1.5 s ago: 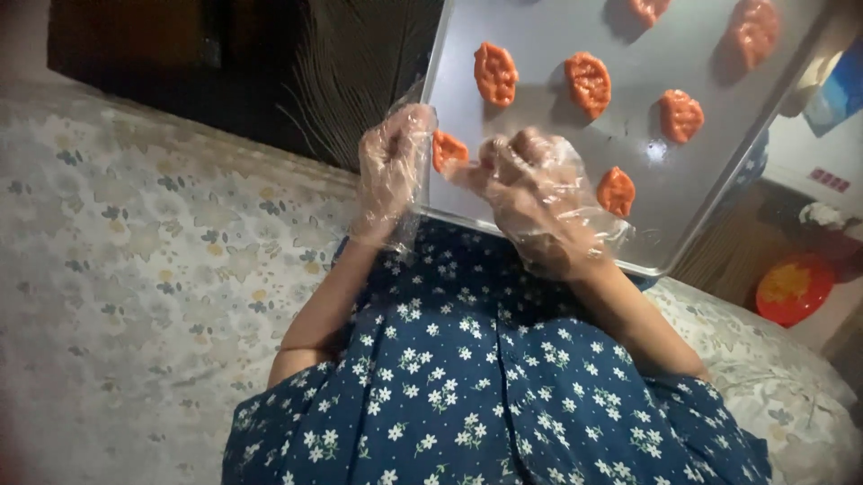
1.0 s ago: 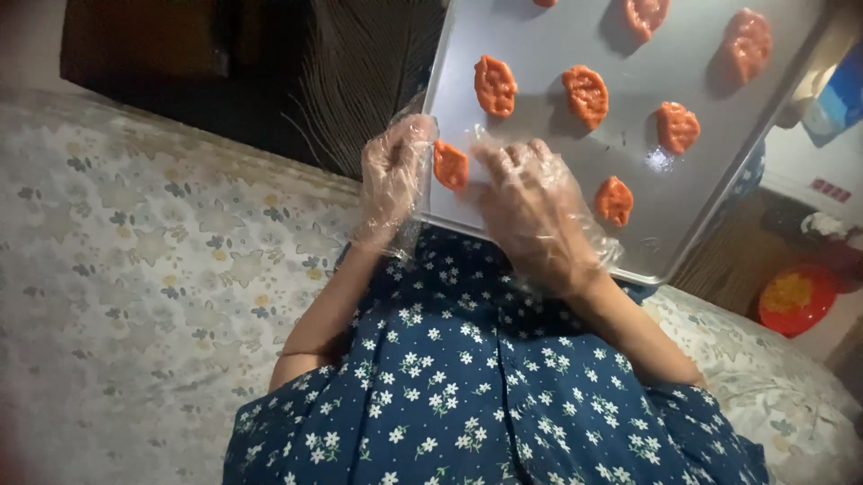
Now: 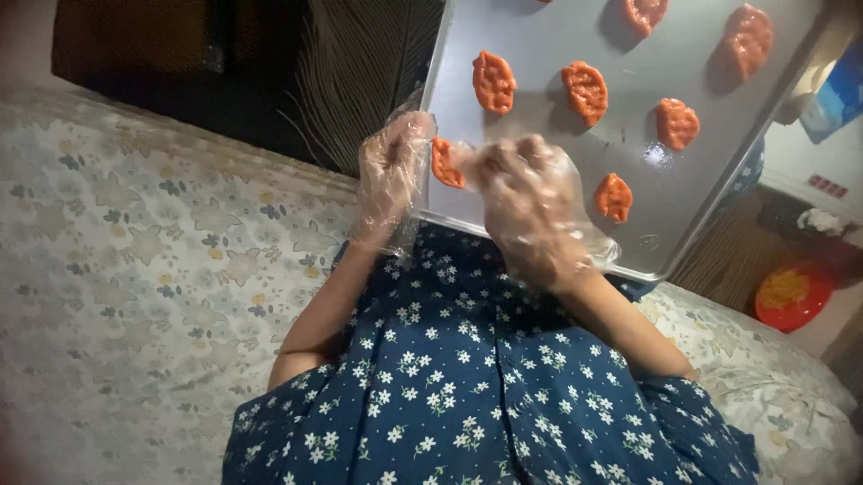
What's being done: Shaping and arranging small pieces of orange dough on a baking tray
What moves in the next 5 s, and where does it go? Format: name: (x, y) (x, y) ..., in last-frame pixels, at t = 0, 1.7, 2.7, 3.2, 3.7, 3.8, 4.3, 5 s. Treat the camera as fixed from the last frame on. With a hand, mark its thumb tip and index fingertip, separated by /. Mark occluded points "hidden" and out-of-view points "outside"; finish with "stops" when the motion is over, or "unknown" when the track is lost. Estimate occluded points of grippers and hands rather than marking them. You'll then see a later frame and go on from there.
leaf-shaped orange dough piece: (585, 93) (585, 93) (585, 93) (585, 93) (585, 93) (585, 93) (580, 75) (607, 80)
left hand: (424, 126)/(435, 137) (396, 133)/(389, 150) (415, 120)/(424, 148) (420, 121)/(424, 149) (410, 118)/(418, 126) (405, 122)/(407, 103) (421, 124)/(418, 123) (417, 124)/(418, 137)
right hand: (485, 170)/(483, 180) (486, 161)/(469, 176) (457, 180)/(467, 191) (486, 174)/(468, 172) (811, 176)/(840, 169) (758, 179)/(793, 170) (578, 85)/(593, 76) (687, 26)/(660, 22)

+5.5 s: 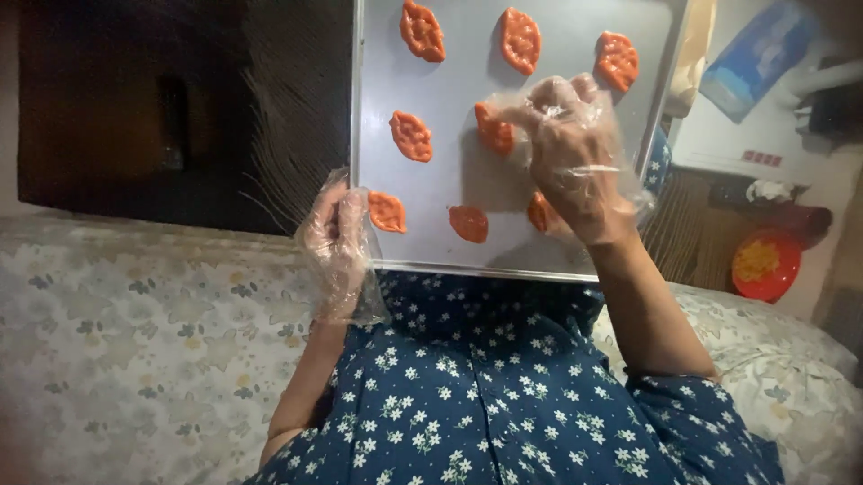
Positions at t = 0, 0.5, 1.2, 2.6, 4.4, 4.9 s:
left hand: (353, 199)/(362, 198) (351, 199)/(362, 201) (351, 196)/(366, 204) (355, 194)/(349, 181) stops
right hand: (540, 112)/(506, 113) (536, 121)/(492, 122) (557, 139)/(505, 127) (545, 137)/(493, 125) (548, 102)/(516, 111) (545, 130)/(511, 141)

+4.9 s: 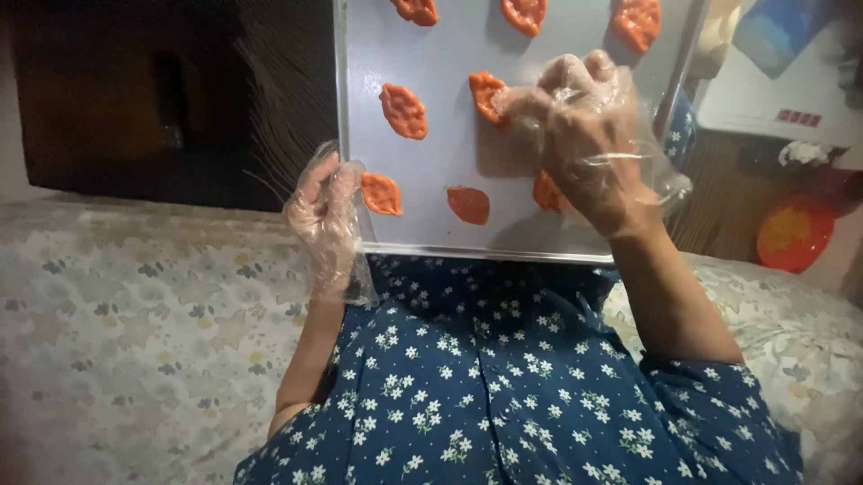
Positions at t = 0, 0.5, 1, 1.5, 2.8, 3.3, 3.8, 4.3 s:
metal baking tray: (504, 98) (501, 101) (500, 95) (499, 97) (503, 97) (493, 99) (490, 96) (484, 102)
leaf-shaped orange dough piece: (489, 100) (491, 102) (491, 95) (489, 98) (492, 102) (471, 91) (482, 95) (489, 100)
right hand: (552, 100)/(514, 113) (503, 119)/(508, 123) (536, 126)/(537, 143) (542, 109)/(513, 115) (524, 68)/(504, 87) (480, 72)/(498, 77) (525, 72)/(500, 75) (547, 97)/(511, 98)

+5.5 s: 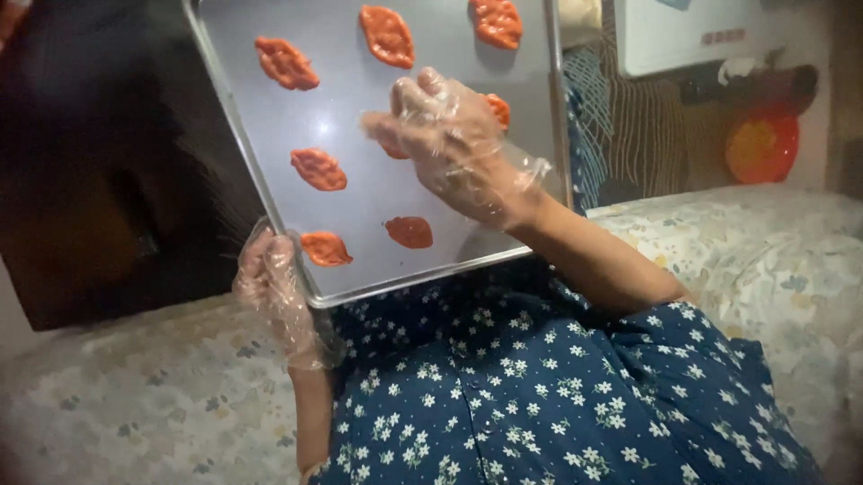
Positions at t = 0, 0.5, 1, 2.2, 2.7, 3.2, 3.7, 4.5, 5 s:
left hand: (283, 245)/(278, 237) (282, 244)/(273, 236) (283, 239)/(282, 233) (283, 238)/(286, 231) (283, 236)/(288, 225) (285, 237)/(282, 225) (284, 239)/(288, 233) (284, 239)/(293, 246) (281, 239)/(289, 248)
right hand: (405, 115)/(390, 128) (407, 107)/(385, 100) (544, 45)/(532, 18) outside/(486, 13) (570, 15)/(491, 8) (599, 10)/(563, 4) (505, 54)/(545, 17) (565, 31)/(569, 14) (544, 4)/(516, 29)

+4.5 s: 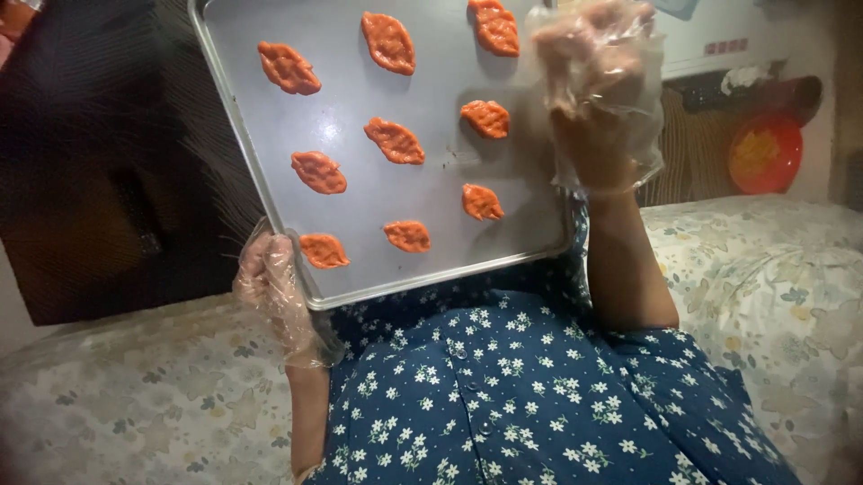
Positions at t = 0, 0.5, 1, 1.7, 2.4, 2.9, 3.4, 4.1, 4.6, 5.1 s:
right hand: (566, 40)/(570, 23) (543, 13)/(515, 37) (511, 56)/(508, 27) (483, 51)/(474, 18) (537, 32)/(542, 33) (512, 51)/(535, 16) (562, 27)/(524, 39) (568, 57)/(536, 44) (522, 64)/(518, 47) (542, 23)/(538, 51)

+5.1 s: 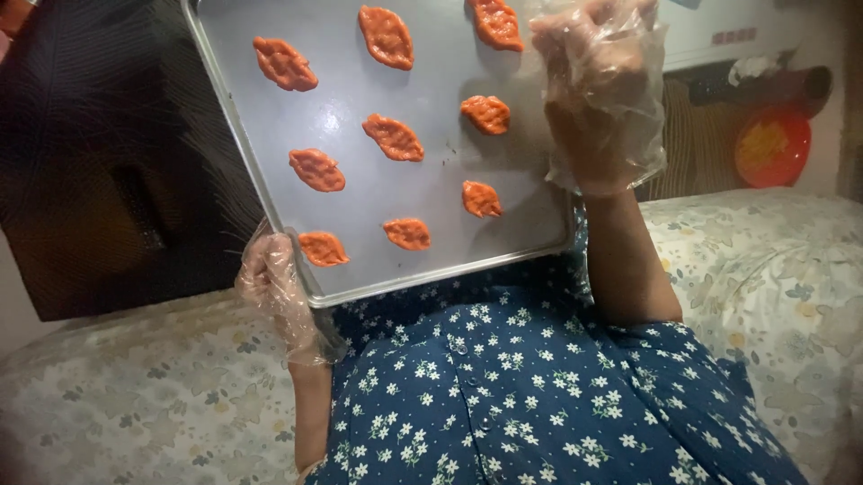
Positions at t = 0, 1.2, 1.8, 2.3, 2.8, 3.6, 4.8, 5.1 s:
right hand: (544, 17)/(541, 47) (548, 26)/(557, 16) (550, 29)/(546, 13) (576, 28)/(583, 26) (575, 33)/(548, 21) (548, 10)/(525, 37) (568, 53)/(559, 30) (543, 67)/(528, 50)

